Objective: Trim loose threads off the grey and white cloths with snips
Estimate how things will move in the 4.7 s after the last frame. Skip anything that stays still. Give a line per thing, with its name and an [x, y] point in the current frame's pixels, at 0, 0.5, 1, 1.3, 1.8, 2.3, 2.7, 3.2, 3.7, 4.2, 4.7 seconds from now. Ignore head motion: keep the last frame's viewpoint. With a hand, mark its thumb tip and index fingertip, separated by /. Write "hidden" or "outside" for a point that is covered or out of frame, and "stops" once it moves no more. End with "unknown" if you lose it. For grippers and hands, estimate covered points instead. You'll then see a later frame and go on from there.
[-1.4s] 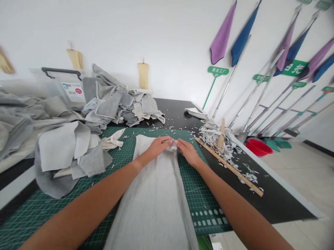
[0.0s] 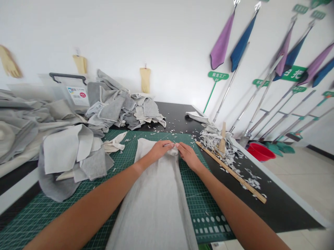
light grey cloth: [155, 198] [156, 184] [164, 154] [145, 131] [155, 168] [162, 173] [161, 174] [157, 173] stops
blue-handled thread snips: [178, 147] [181, 148] [188, 144] [212, 132] [216, 137] [194, 141] [192, 141] [188, 144] [183, 146] hidden hidden
left hand: [174, 145]/[174, 149] [170, 134]/[172, 138] [140, 92]/[146, 96] [106, 57]/[119, 68] [110, 127]/[107, 131] [180, 144]/[181, 139] [177, 146]/[178, 144] [178, 145]/[178, 145] stops
right hand: [178, 145]/[181, 153] [177, 149]/[179, 153] [185, 146]/[186, 150] [201, 133]/[200, 134] [205, 138]/[209, 144] [185, 143]/[187, 148] [183, 144]/[186, 148] [180, 146]/[181, 148] [182, 144]/[185, 152] [182, 144]/[182, 150] [181, 145]/[181, 152]

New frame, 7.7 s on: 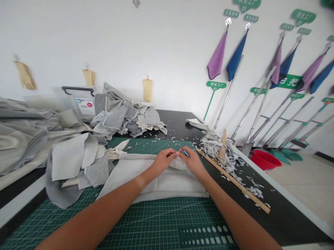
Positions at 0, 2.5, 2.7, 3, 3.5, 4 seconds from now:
light grey cloth: [158, 181] [178, 127] [177, 125] [161, 127] [161, 115] [159, 171]
blue-handled thread snips: [184, 152] hidden [293, 91] [311, 83] outside [206, 117]
left hand: [178, 153]/[178, 156] [113, 103]/[118, 101] [103, 91]/[103, 89] [79, 79]/[71, 77] [61, 69]/[26, 70] [165, 135]/[165, 123]

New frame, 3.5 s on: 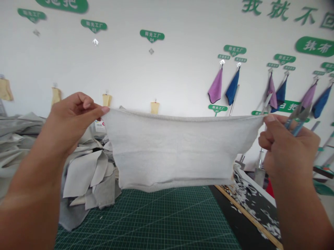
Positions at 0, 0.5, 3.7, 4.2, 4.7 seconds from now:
light grey cloth: [177, 151] [174, 189] outside outside outside
blue-handled thread snips: [298, 119] [207, 145] [182, 165] [181, 169] [178, 171]
off-white cloth: [124, 170] [124, 170] [124, 170] [127, 169] [153, 176]
darker grey cloth: [105, 192] [105, 192] [105, 192] [105, 192] [111, 188]
left hand: [109, 111]/[91, 113] [175, 160]/[174, 149] [39, 140]/[7, 133] [131, 169]/[127, 167] [165, 161]/[161, 166]
right hand: [264, 120]/[269, 120] [195, 147]/[193, 148] [177, 166]/[173, 170] [176, 170]/[173, 174] [171, 172]/[171, 174]

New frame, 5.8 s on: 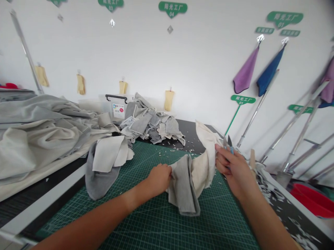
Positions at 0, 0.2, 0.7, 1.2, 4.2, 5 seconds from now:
blue-handled thread snips: [229, 146] [235, 143] [252, 135] [213, 139] [189, 158] [181, 165]
off-white cloth: [205, 161] [205, 164] [217, 169] [194, 167] [184, 200] [183, 203]
darker grey cloth: [183, 185] [171, 171] [140, 165] [137, 163] stops
left hand: [169, 174]/[169, 176] [156, 163]/[157, 164] [122, 144]/[120, 140] [189, 147]/[190, 148] [172, 157]/[171, 165] [172, 162]/[174, 165]
right hand: [217, 146]/[228, 160] [223, 143]/[235, 159] [235, 135]/[250, 152] [202, 138]/[206, 150] [185, 156]/[183, 157] [176, 162]/[175, 165]

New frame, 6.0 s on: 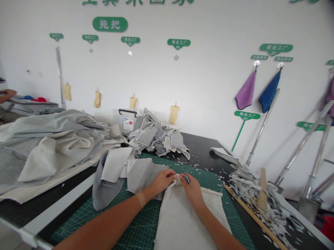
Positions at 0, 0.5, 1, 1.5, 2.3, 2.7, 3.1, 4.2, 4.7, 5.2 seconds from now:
off-white cloth: [187, 219] [187, 228] [189, 238] [191, 245] [191, 249] outside [192, 249] [192, 248] [189, 243] [188, 228]
left hand: [177, 176]/[177, 178] [177, 175]/[176, 177] [176, 173]/[176, 176] [176, 173]/[177, 175] [177, 173]/[179, 176] [177, 173]/[179, 176] [178, 175]/[178, 177] [177, 175]/[177, 179] [177, 174]/[178, 177] [171, 171]/[172, 171]
right hand: [182, 175]/[180, 178] [182, 176]/[180, 178] [182, 177]/[181, 179] [181, 176]/[182, 183] [181, 176]/[183, 185] stops

